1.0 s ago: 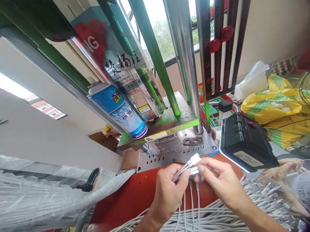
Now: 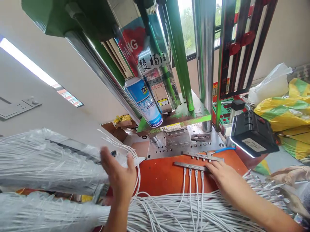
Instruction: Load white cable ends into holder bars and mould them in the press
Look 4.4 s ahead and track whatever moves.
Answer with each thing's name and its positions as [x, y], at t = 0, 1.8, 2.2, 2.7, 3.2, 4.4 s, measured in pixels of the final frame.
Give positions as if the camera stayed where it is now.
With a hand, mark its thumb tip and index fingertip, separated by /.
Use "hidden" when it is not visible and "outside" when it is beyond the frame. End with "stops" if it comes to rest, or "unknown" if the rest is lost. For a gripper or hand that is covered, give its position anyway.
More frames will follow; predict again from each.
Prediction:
bunch of white cables with moulded plugs: [130, 152] [129, 173] [129, 173] hidden hidden hidden
metal holder bar: [192, 166] [190, 165] [189, 152] hidden hidden hidden
set of four white cables: [193, 186] [193, 176] [197, 170] [181, 140] [181, 147] [182, 151]
left hand: [139, 157]/[121, 149] [210, 206]/[198, 178] [202, 188]/[197, 188] [183, 139]/[181, 141] [176, 137]/[177, 131] [174, 139]/[174, 131]
right hand: [210, 169]/[203, 168] [214, 177]/[206, 171] [202, 153]/[199, 151] unknown

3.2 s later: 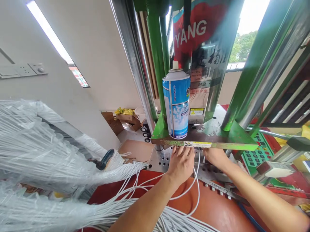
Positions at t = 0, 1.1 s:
right hand: [200, 142]/[199, 139] [196, 157]/[191, 148]

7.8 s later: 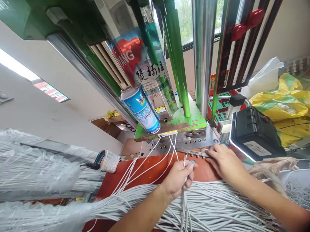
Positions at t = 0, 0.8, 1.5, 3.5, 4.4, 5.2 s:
metal holder bar: [195, 153] [198, 160] [199, 161] [198, 160] [199, 165] [197, 168]
set of four white cables: [168, 147] [168, 147] [168, 147] [168, 147] [168, 147] [167, 135]
set of four white cables: [186, 177] [194, 179] [192, 179] [191, 182] [192, 184] [192, 186]
left hand: [196, 163]/[197, 167] [207, 169]/[202, 177] [203, 168]/[200, 174] [185, 158]/[184, 166] [181, 158]/[181, 164] [167, 143]/[165, 138]
right hand: [208, 153]/[207, 155] [209, 169]/[210, 173] [210, 171]/[210, 173] [211, 170]/[210, 172] [208, 176]/[204, 167] unknown

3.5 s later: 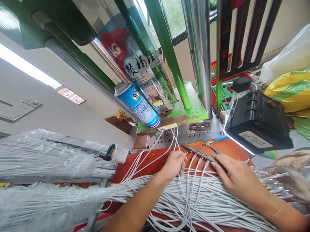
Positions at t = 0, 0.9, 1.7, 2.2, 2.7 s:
metal holder bar: hidden hidden hidden [174, 119] [184, 132]
metal holder bar: [201, 153] [201, 158] [199, 161] stops
set of four white cables: [170, 139] [170, 139] [169, 129] [166, 135] [173, 164]
left hand: [186, 151]/[186, 159] [183, 151]/[182, 157] [170, 136]/[167, 131] [166, 139]/[170, 141] [170, 167]/[179, 181]
right hand: [213, 163]/[213, 165] [211, 169]/[207, 160] unknown

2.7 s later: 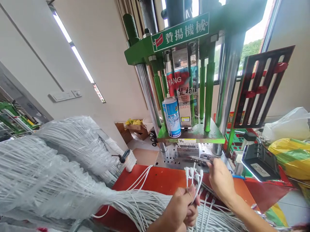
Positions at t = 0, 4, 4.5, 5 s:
metal holder bar: [200, 159] [211, 175] stops
left hand: [192, 182]/[195, 200] outside outside outside

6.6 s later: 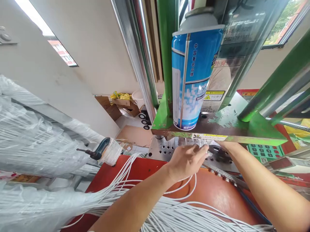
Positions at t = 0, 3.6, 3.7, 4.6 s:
set of four white cables: [194, 169] [181, 150] stops
large bundle of white cables: [179, 218] outside outside outside
left hand: [205, 155]/[206, 149] outside/[209, 215] [205, 222]/[201, 204] outside/[202, 207]

